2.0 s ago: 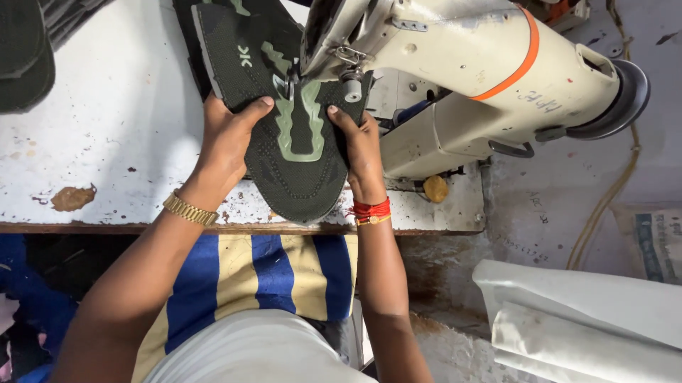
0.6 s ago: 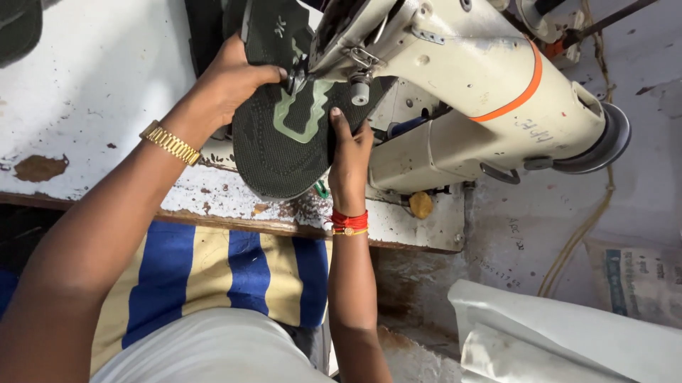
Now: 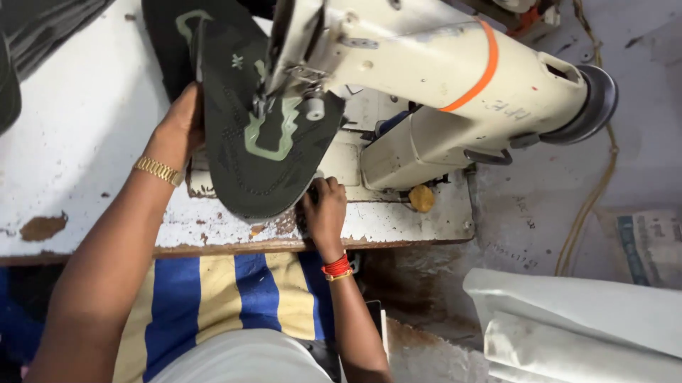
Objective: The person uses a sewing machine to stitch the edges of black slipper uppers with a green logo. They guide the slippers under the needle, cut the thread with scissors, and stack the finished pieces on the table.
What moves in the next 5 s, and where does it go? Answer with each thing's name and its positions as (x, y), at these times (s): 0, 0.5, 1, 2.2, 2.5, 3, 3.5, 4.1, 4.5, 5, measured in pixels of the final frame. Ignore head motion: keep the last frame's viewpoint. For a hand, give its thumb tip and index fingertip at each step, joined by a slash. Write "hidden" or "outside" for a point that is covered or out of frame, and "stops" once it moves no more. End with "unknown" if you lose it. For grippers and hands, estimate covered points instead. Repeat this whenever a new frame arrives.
black slipper upper with green logo: (273, 115) (257, 122) (257, 116) (268, 124) (269, 117) (270, 114) (271, 110) (277, 107) (303, 122) (284, 126)
green-handled thread scissors: (314, 191) (381, 146) hidden hidden (312, 201) stops
left hand: (218, 79)/(237, 86) (207, 9)/(230, 13) outside/(242, 2) (244, 140)/(233, 101) (248, 137)/(226, 101) (248, 128)/(223, 91) (249, 123)/(232, 82) (248, 105)/(244, 61) (263, 92)/(280, 73) (156, 135)/(201, 119)
right hand: (307, 192)/(315, 182) (381, 159)/(390, 139) (305, 102)/(304, 98) (295, 151)/(294, 130) (299, 133)/(294, 119) (303, 128)/(298, 115) (299, 125)/(296, 111) (304, 128)/(301, 113) (297, 160)/(304, 137) (303, 185)/(305, 163)

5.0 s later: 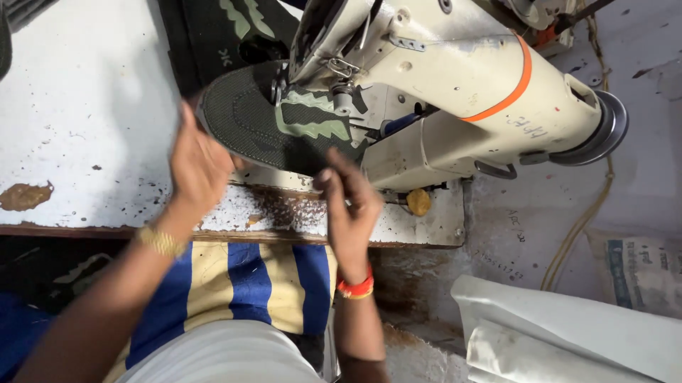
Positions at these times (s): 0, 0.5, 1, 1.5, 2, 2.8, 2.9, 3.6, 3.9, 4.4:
black slipper upper with green logo: (313, 114) (317, 118) (309, 122) (294, 132) (293, 136) (301, 124) (302, 122) (294, 113) (300, 107) (298, 109)
left hand: (183, 108)/(226, 97) (266, 120)/(266, 109) (264, 102)/(261, 87) (282, 80)/(285, 72) (272, 111)/(269, 59) (280, 106)/(264, 42) (281, 104)/(268, 39) (280, 93)/(285, 38) (277, 87)/(260, 27) (290, 84)/(311, 32)
right hand: (327, 175)/(331, 153) (293, 143)/(295, 116) (295, 134)/(296, 108) (281, 146)/(285, 114) (322, 171)/(344, 126) (342, 150)/(338, 127) (341, 151)/(338, 128) (334, 147)/(334, 123) (344, 132)/(337, 110) (327, 161)/(328, 137)

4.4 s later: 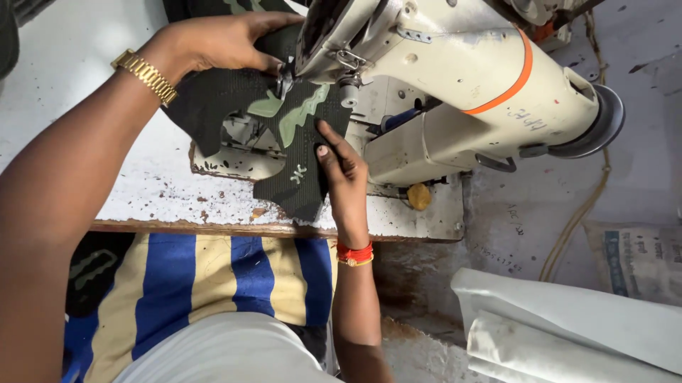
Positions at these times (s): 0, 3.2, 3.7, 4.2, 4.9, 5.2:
black slipper upper with green logo: (291, 98) (276, 80) stops
black slipper upper with green logo: hidden outside outside (42, 178) (307, 182) (300, 156)
green-handled thread scissors: hidden (312, 186) (306, 190) (333, 205) stops
left hand: (282, 71)/(302, 17) outside outside (30, 223)/outside (274, 175)/(272, 148) (274, 142)/(275, 128)
right hand: (321, 150)/(322, 126) (319, 192)/(320, 184) (317, 196)/(318, 186) (231, 240)/(224, 198) (337, 185)/(345, 163) (328, 152)/(330, 138)

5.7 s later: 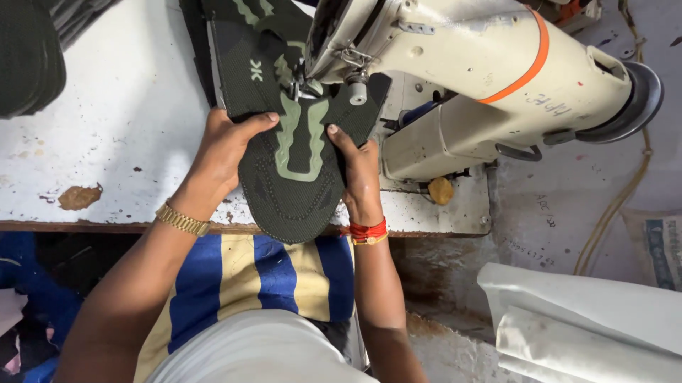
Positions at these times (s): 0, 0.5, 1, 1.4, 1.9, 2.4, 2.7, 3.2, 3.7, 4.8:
black slipper upper with green logo: (302, 136) (299, 125) (305, 115) (304, 109) (302, 99) (301, 101) (301, 95) (297, 89) (294, 88) (284, 97)
left hand: (274, 119)/(276, 106) (274, 105)/(277, 89) (279, 97)/(273, 73) (278, 92)/(270, 69) (277, 86)/(264, 70) (280, 77)/(277, 56) (279, 72)/(282, 65) (266, 69)/(261, 45) (259, 61)/(250, 32) outside
right hand: (331, 129)/(325, 122) (332, 121)/(327, 117) (338, 101)/(334, 100) (333, 89)/(337, 92) (329, 79)/(333, 81) (333, 87)/(335, 89) (337, 90)/(340, 93) (353, 91)/(360, 76) (338, 186)/(348, 180) (336, 85)/(339, 86)

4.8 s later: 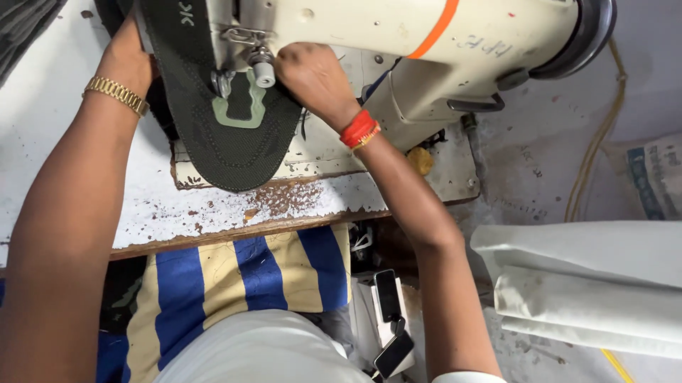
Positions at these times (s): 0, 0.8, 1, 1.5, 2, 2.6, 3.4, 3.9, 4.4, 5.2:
black slipper upper with green logo: (240, 90) (251, 86) (251, 86) (245, 85) (251, 83) (252, 79) (261, 73) (272, 83) (264, 90) (265, 101)
green-handled thread scissors: hidden (302, 143) (256, 167) (256, 167) (256, 167) (256, 167) (256, 167) (256, 167) hidden hidden
left hand: outside (121, 53)/(42, 28) (191, 96)/(142, 50) (223, 108)/(194, 77) (226, 105)/(195, 73) (219, 88)/(203, 48) (218, 66)/(216, 27) (197, 29)/(209, 10) (215, 110)/(220, 107) (208, 87)/(202, 71)
right hand: (284, 67)/(288, 67) (325, 151)/(335, 133) (311, 148)/(329, 121) (275, 102)/(268, 88) (277, 104)/(271, 89) (269, 107)/(267, 85) (270, 106)/(271, 84) (251, 151)/(250, 121) (237, 117)/(227, 94) (240, 111)/(229, 86)

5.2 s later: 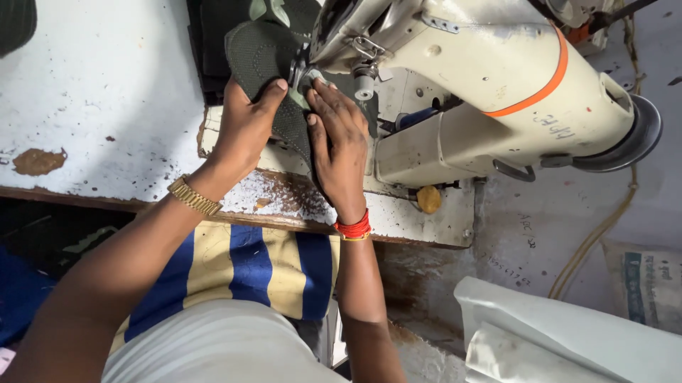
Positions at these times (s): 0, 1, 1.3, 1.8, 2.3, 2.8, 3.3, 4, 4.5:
black slipper upper with green logo: (323, 109) (311, 119) (313, 122) (308, 118) (312, 110) (311, 108) (306, 99) (311, 86) (304, 85)
left hand: (283, 81)/(281, 63) (305, 65)/(309, 63) (291, 67)/(281, 43) (294, 85)/(295, 23) (290, 82)/(281, 27) (297, 71)/(299, 13) (292, 65)/(297, 10) (296, 53)/outside (307, 46)/(321, 2)
right hand: (312, 116)/(310, 89) (301, 128)/(309, 98) (313, 132)/(323, 104) (340, 137)/(361, 108) (350, 120)/(355, 95) (348, 130)/(349, 109) (351, 118)/(353, 95) (351, 109)/(346, 98) (346, 122)/(350, 100)

